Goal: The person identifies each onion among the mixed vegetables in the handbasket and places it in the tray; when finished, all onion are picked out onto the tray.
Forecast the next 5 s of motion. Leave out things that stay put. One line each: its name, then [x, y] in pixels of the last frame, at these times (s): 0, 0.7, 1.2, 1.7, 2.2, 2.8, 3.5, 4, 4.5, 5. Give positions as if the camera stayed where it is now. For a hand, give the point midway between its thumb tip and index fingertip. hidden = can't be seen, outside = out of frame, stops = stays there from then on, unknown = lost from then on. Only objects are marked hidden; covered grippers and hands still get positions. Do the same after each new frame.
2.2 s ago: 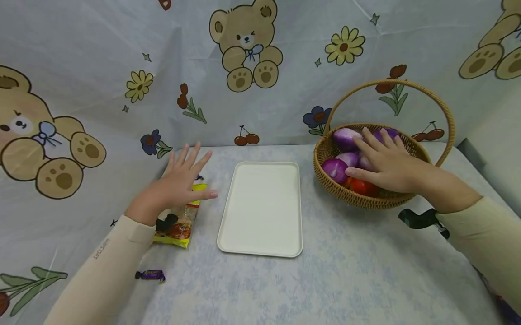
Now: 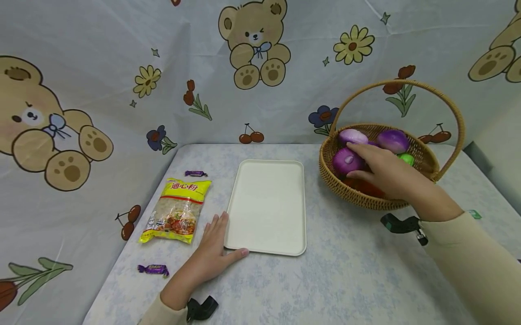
deep magenta onion: [348, 162] [311, 184] [296, 214] [292, 231] [289, 231] [289, 224] stops
right hand: [351, 161] [316, 187] [299, 216] [295, 233] [294, 235] [298, 227] [343, 173] [379, 146] [375, 151] [373, 157]

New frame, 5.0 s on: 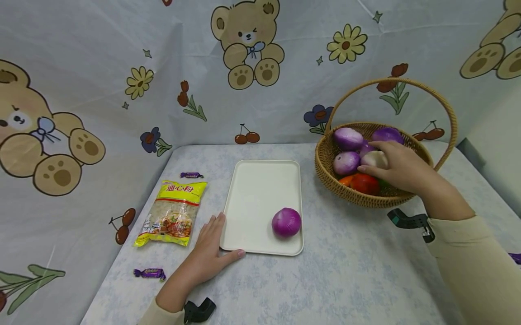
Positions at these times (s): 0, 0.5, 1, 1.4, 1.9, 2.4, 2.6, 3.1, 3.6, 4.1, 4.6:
white-topped onion: [375, 162] [374, 160] [373, 159] [362, 157] [329, 163] [291, 185] [287, 190] [285, 196] stops
right hand: [368, 156] [371, 162] [370, 160] [360, 157] [327, 166] [289, 190] [285, 195] [284, 197] [286, 196] [285, 195] [298, 175]

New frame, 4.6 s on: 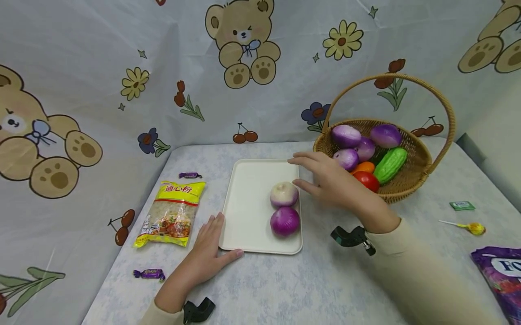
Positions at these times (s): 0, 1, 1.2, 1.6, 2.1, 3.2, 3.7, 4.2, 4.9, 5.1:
violet onion with pale base: [386, 136] [386, 136] [386, 136] [386, 136] [381, 136] [356, 135] [293, 163] [282, 167] [282, 172] [284, 173]
right hand: [295, 173] [379, 103] [379, 104] [375, 115] [376, 132] [350, 134] [289, 164] [278, 167] [276, 168] [279, 162]

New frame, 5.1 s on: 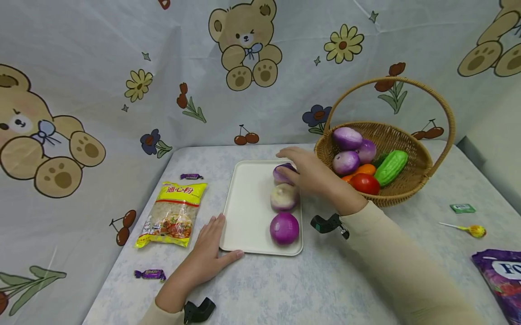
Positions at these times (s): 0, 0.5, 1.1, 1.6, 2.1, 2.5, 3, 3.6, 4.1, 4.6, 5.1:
oval lavender onion: [348, 138] [348, 138] [348, 138] [346, 137] [345, 135] [321, 143] [251, 217] [249, 232] stops
right hand: [281, 163] [324, 132] [347, 121] [343, 132] [342, 134] [321, 145] [250, 219] [251, 231] [297, 164] [340, 130] [338, 149]

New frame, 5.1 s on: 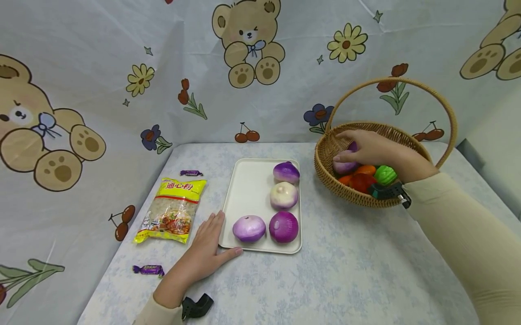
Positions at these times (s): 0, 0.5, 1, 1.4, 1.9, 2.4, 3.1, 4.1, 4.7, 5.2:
round pale lilac onion: [345, 162] [345, 161] [346, 157] [336, 148] [283, 179] [257, 200] stops
right hand: [340, 148] [342, 160] [346, 155] [339, 148] [285, 181] [256, 201] [259, 199] [342, 127] [353, 133] [358, 149]

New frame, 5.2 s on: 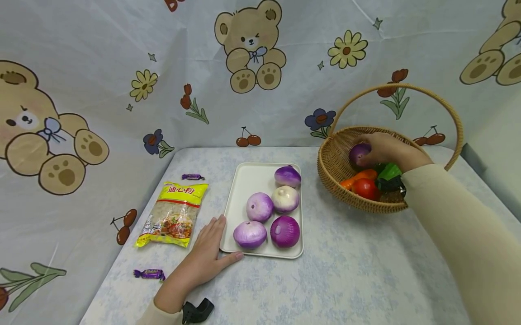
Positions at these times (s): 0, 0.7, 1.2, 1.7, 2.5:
dark purple onion: [361, 155] [354, 149] [327, 149] [287, 158] [260, 180]
right hand: [359, 153] [353, 147] [328, 146] [287, 157] [259, 179]

